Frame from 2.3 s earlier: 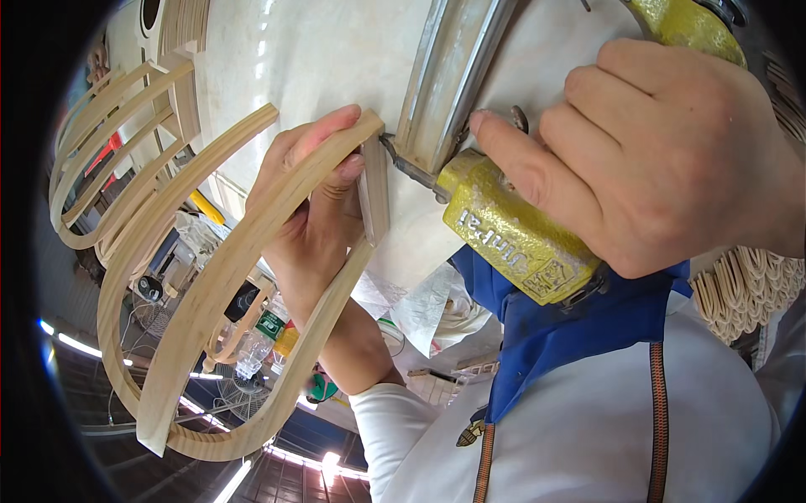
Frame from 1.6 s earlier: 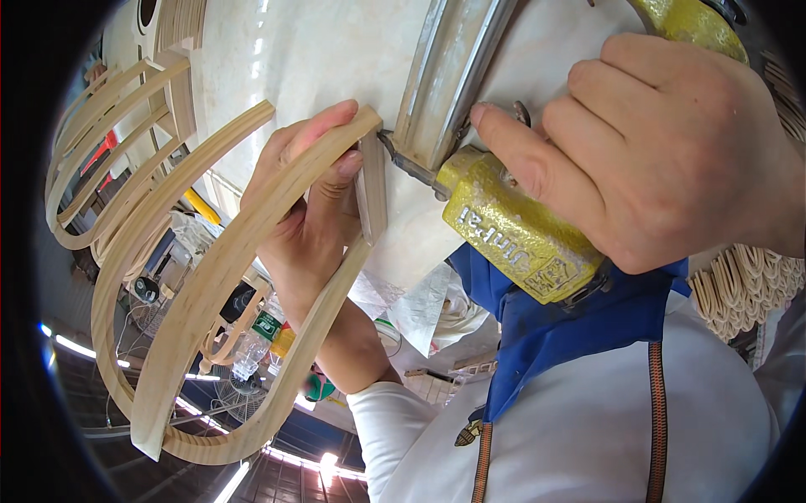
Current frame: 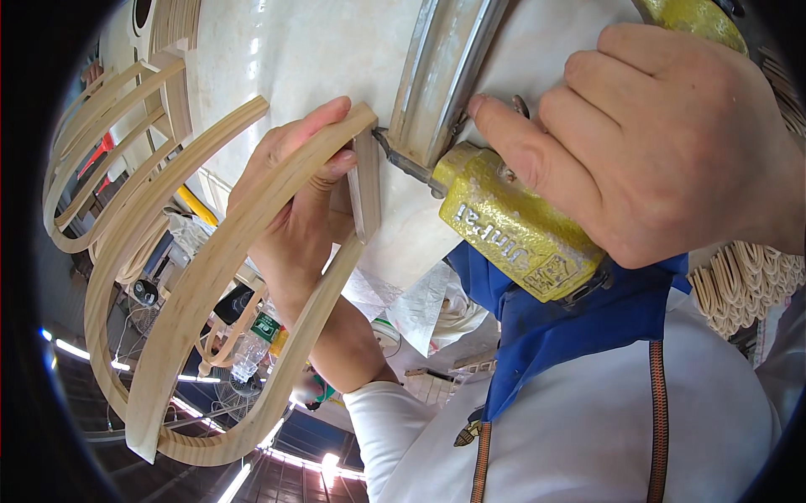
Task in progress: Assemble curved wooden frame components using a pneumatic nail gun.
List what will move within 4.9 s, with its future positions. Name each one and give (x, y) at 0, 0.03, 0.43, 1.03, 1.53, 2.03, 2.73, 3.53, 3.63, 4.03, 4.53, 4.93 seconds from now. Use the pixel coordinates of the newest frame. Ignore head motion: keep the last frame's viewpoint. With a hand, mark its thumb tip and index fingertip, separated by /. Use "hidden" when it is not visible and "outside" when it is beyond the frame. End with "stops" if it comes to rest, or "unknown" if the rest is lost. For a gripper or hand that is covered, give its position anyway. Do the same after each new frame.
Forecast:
yellow pneumatic nail gun: (524, 181) (536, 178) (521, 178) (528, 188) (532, 187) (546, 188) (475, 11) (354, 267) (354, 267) (354, 267) hidden hidden
curved wooden frame assembly: (224, 274) (225, 270) (225, 272) (224, 277) (224, 278) (226, 275) (217, 250) (242, 251) (225, 247) (221, 265) (221, 265) (223, 272)
short wooden strip: hidden hidden hidden hidden hidden hidden hidden hidden (289, 225) (319, 267) (421, 252) (383, 199)
left hand: (344, 150)/(329, 108) (346, 147)/(332, 105) (346, 150)/(331, 107) (346, 148)/(333, 106) (348, 149)/(334, 103) (349, 145)/(336, 103) (275, 178)/(278, 123) (302, 237)/(269, 232) (295, 234)/(269, 225) (329, 286)/(316, 277) (388, 267)/(330, 269) (368, 195)/(342, 185)
right hand: (533, 131)/(514, 98) (537, 128)/(519, 97) (535, 128)/(515, 97) (542, 124)/(528, 97) (551, 129)/(536, 96) (563, 126)/(555, 102) unknown

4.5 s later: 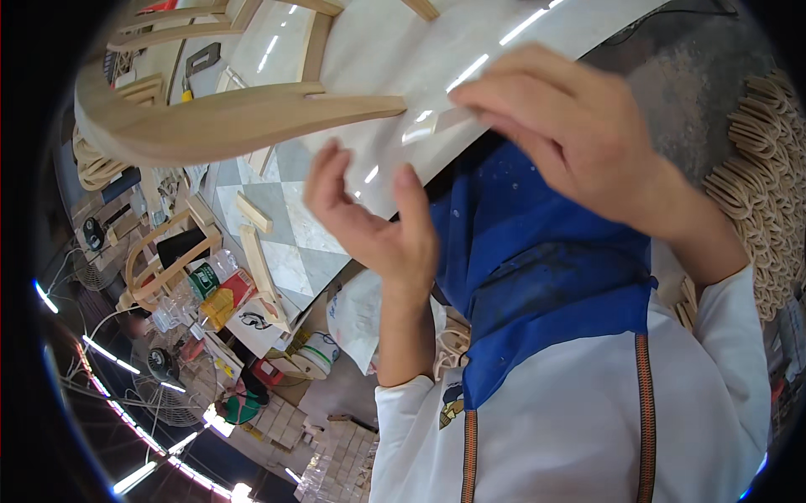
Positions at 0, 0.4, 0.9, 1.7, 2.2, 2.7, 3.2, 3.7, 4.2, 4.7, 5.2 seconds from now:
curved wooden frame assembly: (246, 88) (226, 122) (229, 113) (232, 120) (225, 121) (222, 98) (227, 95) (227, 100) (239, 124) stops
short wooden strip: (451, 119) (427, 81) (426, 76) (408, 76) (410, 84) (416, 50) (415, 51) (411, 55) (405, 86) stops
left hand: (393, 167)/(338, 151) (386, 117)/(373, 94) (392, 116)/(385, 101) (415, 123)/(379, 88) (414, 116)/(400, 105) (412, 106)/(397, 88) (414, 107)/(401, 91) (410, 108)/(395, 85) (408, 118)/(393, 89) (408, 118)/(394, 91) (406, 118)/(393, 96)
right hand: (493, 120)/(471, 93) (454, 58)/(445, 43) (451, 58)/(433, 42) (431, 68)/(424, 57) (440, 90)/(413, 62) (649, 389)/(641, 374) (659, 381)/(655, 362) (468, 195)/(443, 169) (429, 61)/(410, 54) (428, 64)/(416, 59) (426, 67)/(417, 63)

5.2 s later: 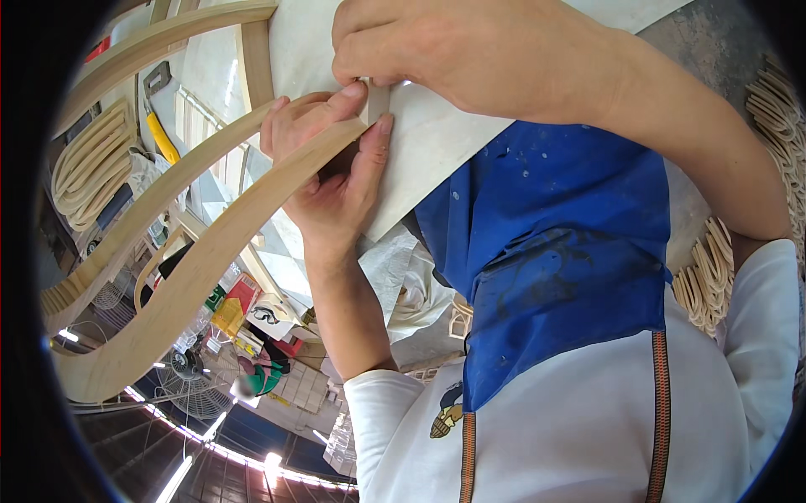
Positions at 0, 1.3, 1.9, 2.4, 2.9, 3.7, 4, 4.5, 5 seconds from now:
yellow pneumatic nail gun: hidden hidden hidden (589, 141) (540, 133) (584, 75) (575, 35) (545, 34) (524, 58)
curved wooden frame assembly: (191, 189) (186, 178) (195, 157) (193, 157) (197, 148) (190, 139) (195, 133) (193, 144) (192, 160)
short wooden strip: (377, 96) (376, 95) (380, 50) (368, 60) (372, 63) (376, 45) stops
right hand: (398, 67)/(386, 62) (390, 73)/(366, 59) unknown

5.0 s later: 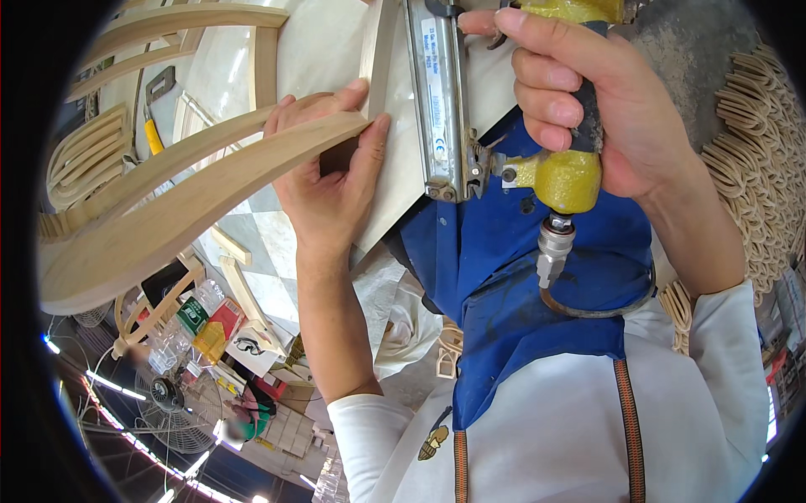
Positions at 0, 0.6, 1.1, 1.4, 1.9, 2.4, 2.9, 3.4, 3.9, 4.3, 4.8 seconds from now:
yellow pneumatic nail gun: (510, 57) (507, 60) (523, 61) (533, 105) (524, 106) (521, 105) (524, 105) (522, 102) (544, 91) (633, 81) (547, 84)
curved wooden frame assembly: (195, 145) (198, 144) (193, 139) (189, 133) (195, 134) (200, 136) (191, 134) (196, 138) (188, 135) (184, 100) (183, 112)
left hand: (381, 120)/(362, 102) (380, 119)/(358, 107) (381, 121)/(361, 110) (378, 123)/(359, 113) (379, 120)/(359, 111) (377, 122)/(359, 99) (379, 119)/(360, 110) (379, 119)/(359, 110) (379, 123)/(359, 102) (303, 130)/(292, 83) (350, 37)/outside
right hand: (515, 3)/(474, 29) outside/(472, 28) (533, 4)/(487, 26) (525, 116)/(481, 130) (505, 121)/(467, 137) (502, 121)/(469, 141) (512, 122)/(477, 145) (504, 116)/(474, 144) (563, 74)/(512, 90) (686, 91)/(663, 27) (565, 58)/(529, 20)

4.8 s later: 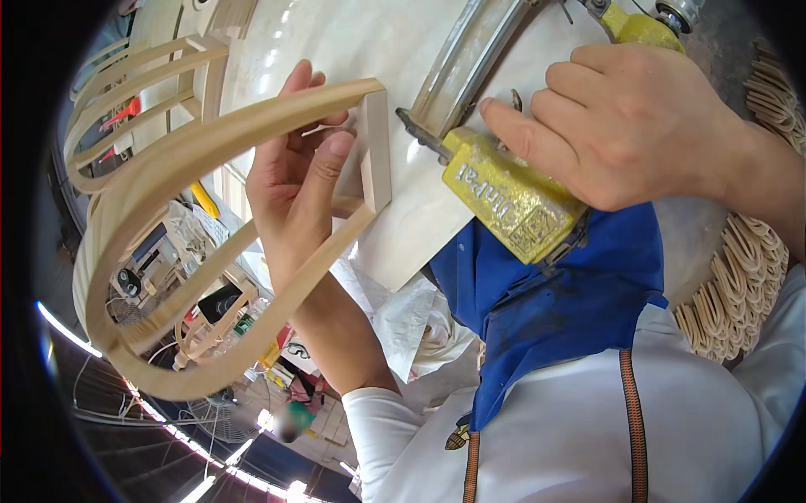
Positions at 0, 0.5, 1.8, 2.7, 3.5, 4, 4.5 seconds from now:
yellow pneumatic nail gun: (529, 157) (506, 152) (506, 152) (511, 150) outside stops
curved wooden frame assembly: (227, 226) (226, 233) (234, 232) (232, 232) (228, 202) (267, 166) (255, 171)
short wooden strip: (375, 148) (375, 155) (377, 151) (375, 154) (375, 150) (375, 174) (321, 223)
left hand: (346, 136)/(309, 79) (358, 117)/(342, 83) (360, 111)/(350, 83) (358, 112)/(350, 82) (289, 210)/(279, 149) (304, 246)/(277, 239) (276, 228)/(266, 219)
right hand: (546, 129)/(502, 103) (525, 113)/(506, 90) (520, 109)/(497, 85) (541, 114)/(516, 86) outside (340, 113)/(324, 87) (358, 232)/(349, 189)

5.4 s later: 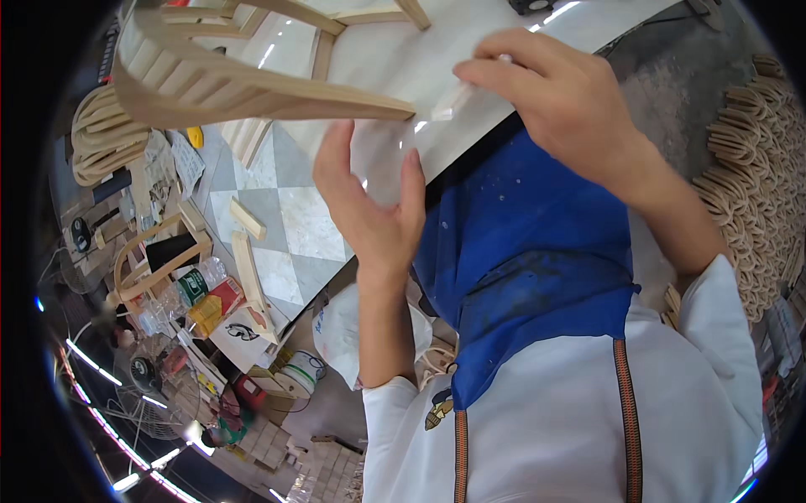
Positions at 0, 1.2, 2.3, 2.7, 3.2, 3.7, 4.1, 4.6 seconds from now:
yellow pneumatic nail gun: (531, 5) hidden hidden hidden hidden hidden (555, 24) (544, 99)
curved wooden frame assembly: (271, 63) (261, 120) (262, 118) (262, 121) (260, 96) (265, 81) stops
short wooden strip: (463, 92) (410, 92) (411, 95) (411, 97) (414, 89) (406, 68) (405, 73) (410, 66)
left hand: (404, 153)/(347, 121) (413, 122)/(393, 93) (411, 122)/(397, 94) (408, 124)/(394, 95) (404, 122)/(394, 93) (405, 124)/(397, 95) (403, 126)/(394, 98) (409, 115)/(401, 86)
right hand: (499, 82)/(484, 71) (422, 74)/(418, 66) (423, 79)/(416, 71) (424, 79)/(417, 73) (430, 65)/(409, 59) outside (600, 10)/outside (523, 114)/(505, 130)

